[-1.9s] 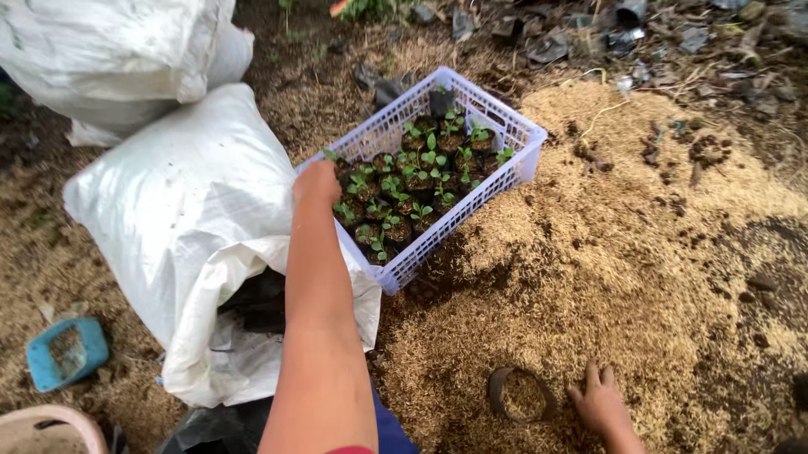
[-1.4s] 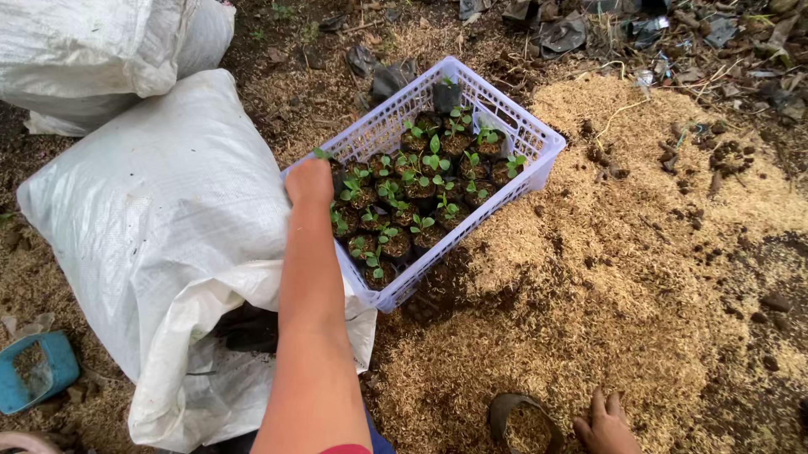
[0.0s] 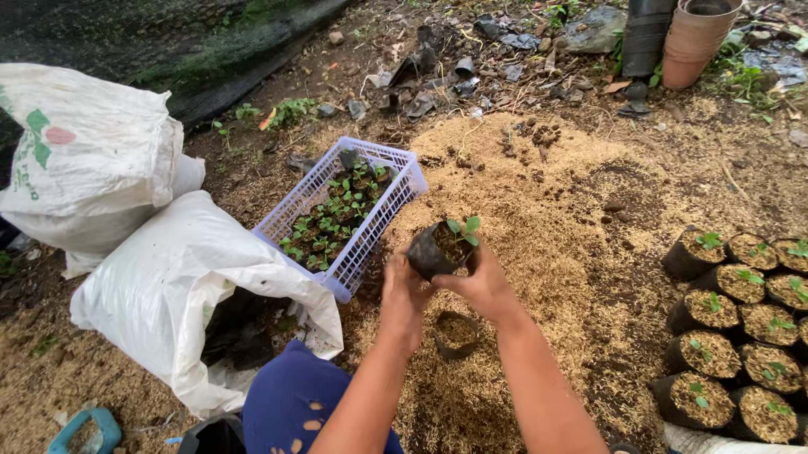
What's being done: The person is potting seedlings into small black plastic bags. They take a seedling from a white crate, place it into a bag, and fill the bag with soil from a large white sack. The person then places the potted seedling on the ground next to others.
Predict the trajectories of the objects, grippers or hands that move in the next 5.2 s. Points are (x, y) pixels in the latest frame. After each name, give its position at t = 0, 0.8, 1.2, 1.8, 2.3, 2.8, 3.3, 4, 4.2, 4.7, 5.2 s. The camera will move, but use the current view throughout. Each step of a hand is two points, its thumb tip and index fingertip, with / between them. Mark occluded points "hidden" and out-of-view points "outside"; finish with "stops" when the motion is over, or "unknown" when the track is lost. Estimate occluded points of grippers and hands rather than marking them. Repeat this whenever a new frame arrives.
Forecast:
seedling with soil root ball: (457, 238) (416, 248) (417, 248) (429, 255) (444, 253) (449, 259) (458, 270) (519, 255) (550, 242) (564, 246) (544, 247)
small black plastic seedling bag: (432, 255) (397, 265) (404, 269) (419, 275) (429, 268) (428, 276) (434, 290) (512, 239) (547, 224) (561, 224) (566, 203)
left hand: (406, 258)/(408, 243) (389, 266)/(382, 260) (384, 274)/(389, 268) (388, 272)/(414, 271) (400, 271)/(423, 266) (405, 272)/(425, 266) (406, 272)/(434, 284) (491, 232)/(479, 230) (527, 216)/(516, 218) (553, 214)/(540, 212) (547, 192)/(535, 190)
right hand: (428, 284)/(445, 232) (627, 216)/(616, 203) unknown

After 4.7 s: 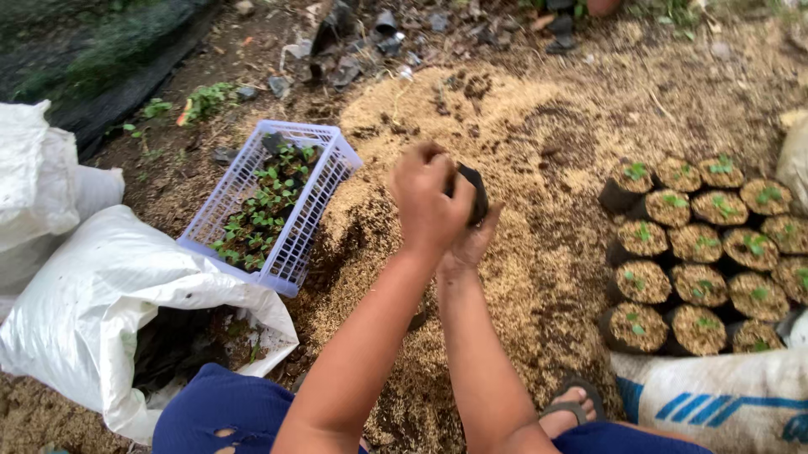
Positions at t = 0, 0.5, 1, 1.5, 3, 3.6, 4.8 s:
seedling with soil root ball: (475, 214) (474, 214) (466, 219) (474, 224) (427, 294) (425, 303) (433, 294)
small black plastic seedling bag: (470, 192) (468, 169) (217, 261) hidden hidden hidden hidden
wide black plastic potting bag: (418, 315) (418, 315) (418, 315) (418, 315) (414, 302) (413, 304) (415, 296)
left hand: (469, 180)/(456, 179) (458, 158)/(445, 158) (183, 274)/(174, 274) outside (408, 306)/(397, 303) (409, 312)/(394, 297) (410, 307)/(401, 302)
right hand: (505, 199)/(456, 171) (498, 203)/(469, 181) (480, 210)/(460, 201) (479, 221)/(464, 215) (411, 310)/(419, 285) (421, 304)/(427, 288) (454, 283)/(454, 265)

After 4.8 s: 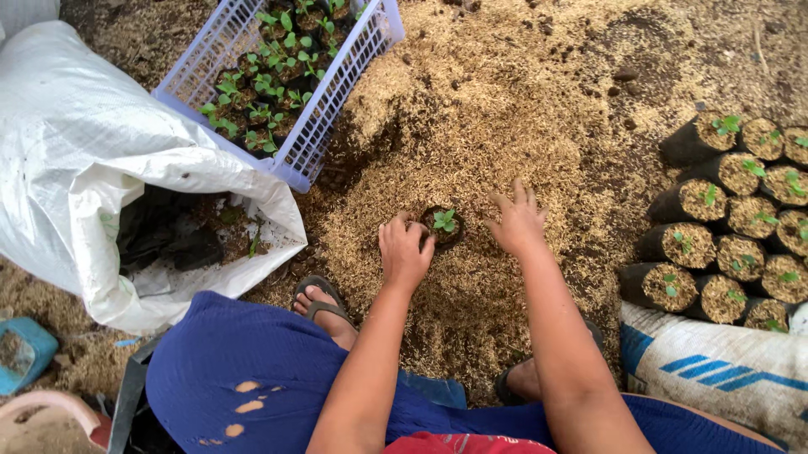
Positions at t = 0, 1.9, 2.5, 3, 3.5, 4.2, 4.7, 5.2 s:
seedling with soil root ball: (443, 223) (443, 223) (443, 223) (443, 223) (445, 224) (463, 213) (463, 215) (455, 224)
wide black plastic potting bag: (441, 231) (452, 244) (452, 244) (452, 244) (442, 233) (440, 237) (438, 230) (451, 231)
left hand: (432, 242)/(423, 235) (436, 209)/(450, 210) (451, 215)/(456, 205) (387, 193)/(380, 189) (443, 252)/(433, 240) (439, 258)/(432, 245) (447, 264)/(443, 256) (447, 245)/(443, 250)

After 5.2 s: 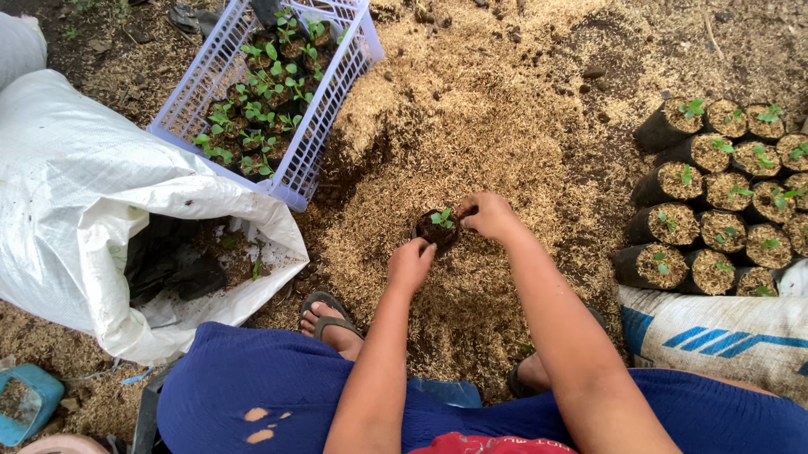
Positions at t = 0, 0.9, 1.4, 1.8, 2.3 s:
left hand: (434, 248)/(431, 253) (429, 246)/(426, 241) (422, 240)/(419, 233) (415, 226)/(412, 220) (410, 235)/(416, 224)
right hand: (460, 223)/(459, 212) (460, 229)/(455, 215) (459, 221)/(455, 213) (455, 224)/(461, 218) (465, 221)/(477, 209)

